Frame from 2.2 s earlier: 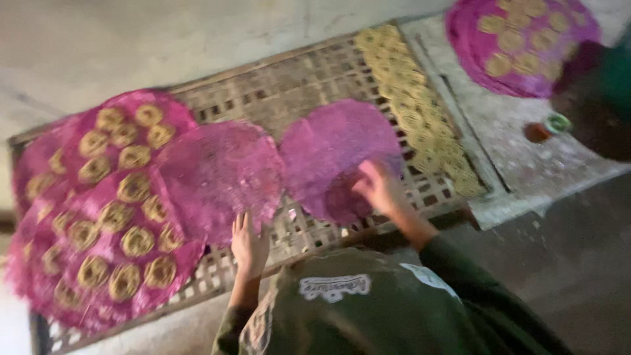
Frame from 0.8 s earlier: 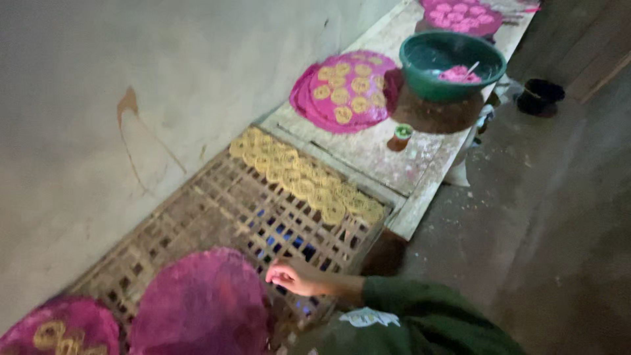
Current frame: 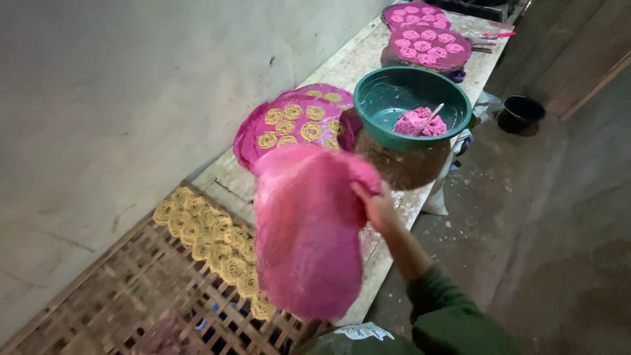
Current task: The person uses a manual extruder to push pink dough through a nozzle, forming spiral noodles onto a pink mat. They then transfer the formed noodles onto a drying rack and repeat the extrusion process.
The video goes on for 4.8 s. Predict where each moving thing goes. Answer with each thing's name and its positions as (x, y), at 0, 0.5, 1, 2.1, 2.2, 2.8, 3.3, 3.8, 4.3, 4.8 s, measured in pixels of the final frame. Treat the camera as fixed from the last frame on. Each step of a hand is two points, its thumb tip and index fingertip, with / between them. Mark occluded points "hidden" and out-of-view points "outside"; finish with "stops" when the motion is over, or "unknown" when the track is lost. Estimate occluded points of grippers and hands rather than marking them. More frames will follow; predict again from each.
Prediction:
purple-pink round mat: (311, 232) (344, 227) (352, 210) stops
bright pink round mat: (296, 128) (296, 128) (302, 135) (168, 174) (145, 282) outside stops
yellow noodle spiral: hidden hidden hidden hidden hidden outside (182, 344) (275, 315) (271, 320) (271, 320)
yellow noodle spiral: hidden hidden hidden hidden hidden outside outside (150, 352) (245, 353) (298, 320)
left hand: (195, 312)/(178, 298) (238, 306)/(227, 289) (233, 353)/(209, 342) outside outside outside outside (147, 354)/(141, 343) outside outside
right hand: (355, 185)/(351, 178) (373, 193)/(389, 168) (271, 180)/(269, 163) (193, 213)/(197, 217) (180, 334)/(175, 339) outside (194, 327)/(192, 327) (281, 297)/(284, 289) (250, 341)/(248, 334) (289, 318)/(291, 302)

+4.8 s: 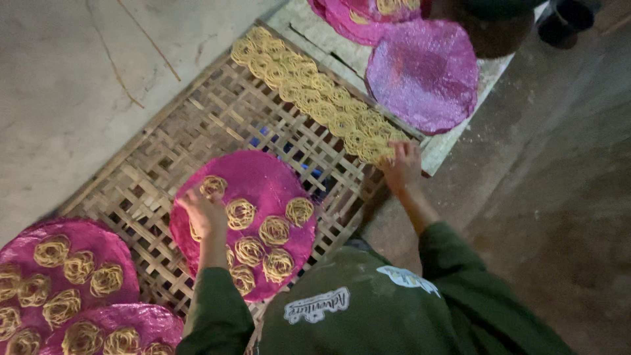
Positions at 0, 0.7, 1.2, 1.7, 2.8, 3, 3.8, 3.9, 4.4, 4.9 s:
yellow noodle spiral: (212, 187) (250, 102) (223, 69) stops
yellow noodle spiral: (196, 229) (197, 220) (197, 213) (241, 80) stops
yellow noodle spiral: (240, 214) (240, 214) (240, 214) (240, 214) (179, 200) (233, 151) (261, 92) stops
yellow noodle spiral: (299, 211) (299, 211) (299, 211) (299, 211) (299, 211) (299, 211) (297, 188) (296, 173) (272, 105) (276, 104)
yellow noodle spiral: (274, 230) (274, 230) (274, 230) (274, 230) (274, 230) (274, 230) (274, 230) (274, 230) (251, 220) (286, 153)
left hand: (220, 193)/(196, 180) (196, 184)/(162, 180) (167, 190)/(156, 190) (216, 202)/(196, 200) (185, 191)/(184, 196) (243, 163)/(234, 160) (293, 188)/(288, 185) (281, 184)/(276, 182) (247, 223)/(237, 222) (229, 218)/(215, 213)
right hand: (383, 153)/(388, 138) (238, 98)/(229, 93) (221, 72)/(211, 51) (249, 171)/(242, 164) (225, 101)/(224, 98) (234, 151)/(231, 157) (287, 170)/(283, 180) (287, 161)/(281, 166) (272, 98)/(260, 83) (284, 148)/(277, 147)

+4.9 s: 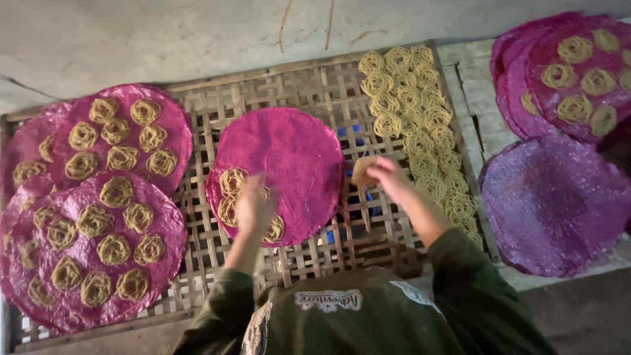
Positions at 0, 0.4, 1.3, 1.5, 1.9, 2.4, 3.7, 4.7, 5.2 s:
bright pink round mat: (276, 176) (276, 176) (303, 155) (302, 153) (275, 172) stops
yellow noodle spiral: (363, 172) (389, 146) (395, 145) stops
yellow noodle spiral: (233, 181) (233, 181) (295, 188) (305, 186) (338, 181) (397, 166) stops
yellow noodle spiral: (229, 211) (229, 211) (229, 211) (229, 211) (229, 211) (234, 209) (402, 191) stops
yellow noodle spiral: (259, 196) (259, 196) (259, 196) (259, 196) (259, 196) (259, 196) (261, 198) (351, 246) (405, 212)
yellow noodle spiral: (272, 228) (272, 228) (272, 228) (272, 228) (272, 228) (272, 228) (272, 228) (300, 240) (312, 246)
left hand: (277, 189)/(270, 176) (239, 185)/(228, 178) (277, 185)/(265, 161) (277, 187)/(272, 179) (219, 192)/(211, 184) (236, 211)/(231, 195) (266, 197)/(255, 186) (338, 244)/(344, 229) (318, 238)/(323, 222)
right hand: (364, 167)/(359, 161) (389, 143)/(393, 123) (301, 180)/(298, 176) (293, 178)/(300, 176) (343, 176)/(341, 165) (398, 160)/(407, 145) (358, 204)/(362, 187) (357, 241)/(351, 232) (409, 204)/(414, 191)

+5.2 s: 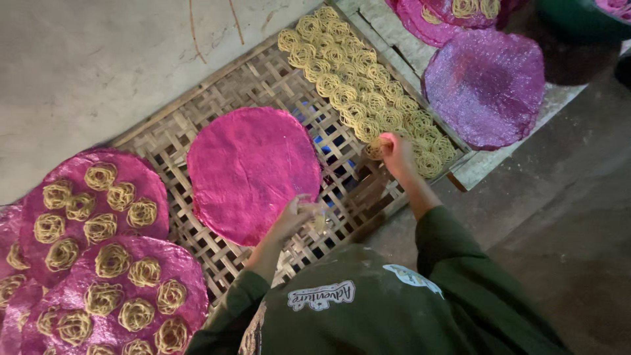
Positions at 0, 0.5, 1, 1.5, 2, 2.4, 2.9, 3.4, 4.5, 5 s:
bright pink round mat: (253, 175) (253, 175) (253, 175) (240, 174) (466, 72) (487, 88) stops
yellow noodle spiral: (315, 217) (329, 197) (387, 164) (390, 164) (390, 164) (390, 164) (390, 164) (390, 164) hidden hidden
yellow noodle spiral: hidden hidden hidden (294, 159) (294, 159) (291, 159) (353, 184) (404, 176) hidden hidden
yellow noodle spiral: hidden hidden hidden hidden hidden (297, 194) (297, 194) (291, 197) (282, 66) (269, 49)
left hand: (317, 209)/(315, 194) (325, 198)/(323, 184) (301, 209)/(298, 187) (284, 193)/(287, 183) (297, 180)/(288, 166) (286, 154)/(276, 151) (359, 193)/(352, 183) (299, 210)/(290, 186) (251, 148)/(232, 135) (245, 126)/(225, 122)
right hand: (378, 140)/(377, 127) (340, 186)/(338, 188) (391, 158)/(397, 148) (310, 192)/(312, 162) (513, 67)/(512, 67) (528, 99)/(541, 98) (352, 165)/(340, 168) (401, 172)/(405, 156) (273, 60)/(266, 47) (266, 37)/(255, 23)

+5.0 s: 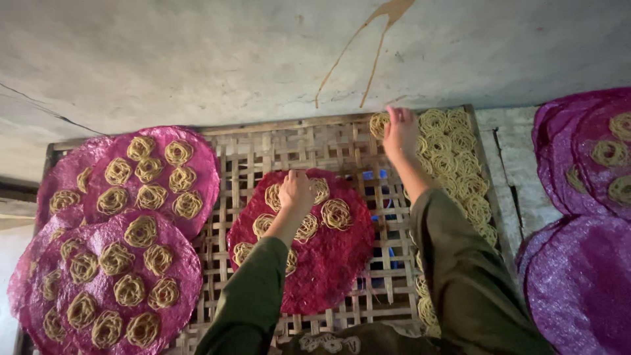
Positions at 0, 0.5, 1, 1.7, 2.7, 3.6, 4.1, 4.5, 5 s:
dark red round mat: (301, 240) (301, 240) (301, 240) (301, 240) (308, 251) (311, 247) (292, 251) stops
yellow noodle spiral: (315, 190) (358, 180) (381, 147) stops
yellow noodle spiral: (275, 196) (293, 182) (291, 194) (347, 194) (390, 169) stops
yellow noodle spiral: (244, 253) (244, 253) (244, 253) (244, 253) (244, 253) (244, 253) (244, 253) (244, 253) (294, 271)
yellow noodle spiral: (288, 261) (288, 261) (288, 261) (288, 261) (288, 261) (288, 261) (288, 261) (306, 250) (401, 216)
left hand: (318, 181)/(302, 167) (306, 172)/(304, 163) (288, 198)/(280, 191) (303, 209)/(295, 199) (255, 238)/(260, 229) (280, 256)/(285, 253) (230, 274)/(210, 260) (283, 266)/(282, 255) (289, 266)/(289, 264)
right hand: (385, 116)/(382, 101) (360, 166)/(354, 162) (384, 134)/(378, 117) (345, 186)/(343, 180) (294, 229)/(293, 220) (295, 262)/(290, 250) (350, 226)/(348, 218) (313, 246)/(312, 242) (399, 204)/(405, 197)

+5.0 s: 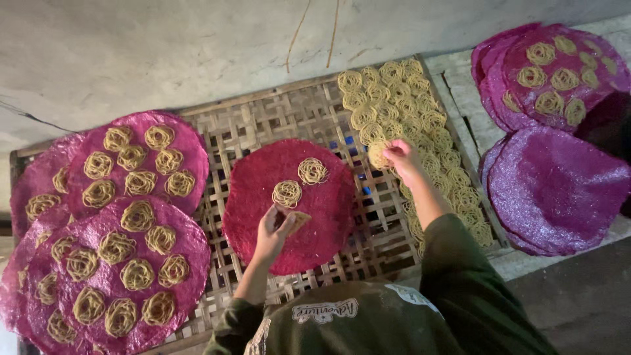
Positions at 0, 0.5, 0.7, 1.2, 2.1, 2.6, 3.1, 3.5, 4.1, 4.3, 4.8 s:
yellow noodle spiral: (297, 221) (312, 211) (338, 192) hidden hidden hidden hidden hidden hidden hidden hidden
yellow noodle spiral: (287, 193) (287, 193) (287, 193) (291, 196) (288, 225) (290, 226) (288, 226) (287, 228) (288, 226) (314, 235) (395, 211)
yellow noodle spiral: (313, 171) (313, 171) (313, 171) (313, 171) (313, 171) (313, 171) (307, 174) (392, 161) (393, 197) stops
left hand: (292, 215)/(291, 214) (303, 203)/(301, 205) (302, 198)/(301, 193) (291, 187)/(286, 180) (291, 217)/(283, 214) (291, 217)/(283, 213) (291, 218)/(285, 215) (290, 220)/(285, 217) (289, 217)/(286, 214) (311, 230)/(312, 227) (316, 261)/(319, 248)
right hand: (377, 145)/(380, 139) (328, 187)/(324, 184) (338, 190)/(339, 188) (350, 175)/(350, 161) (323, 153)/(324, 149) (329, 137)/(331, 142) (295, 179)/(293, 170) (390, 139)/(390, 147) (393, 191)/(406, 179) (334, 233)/(326, 223) (396, 208)/(404, 196)

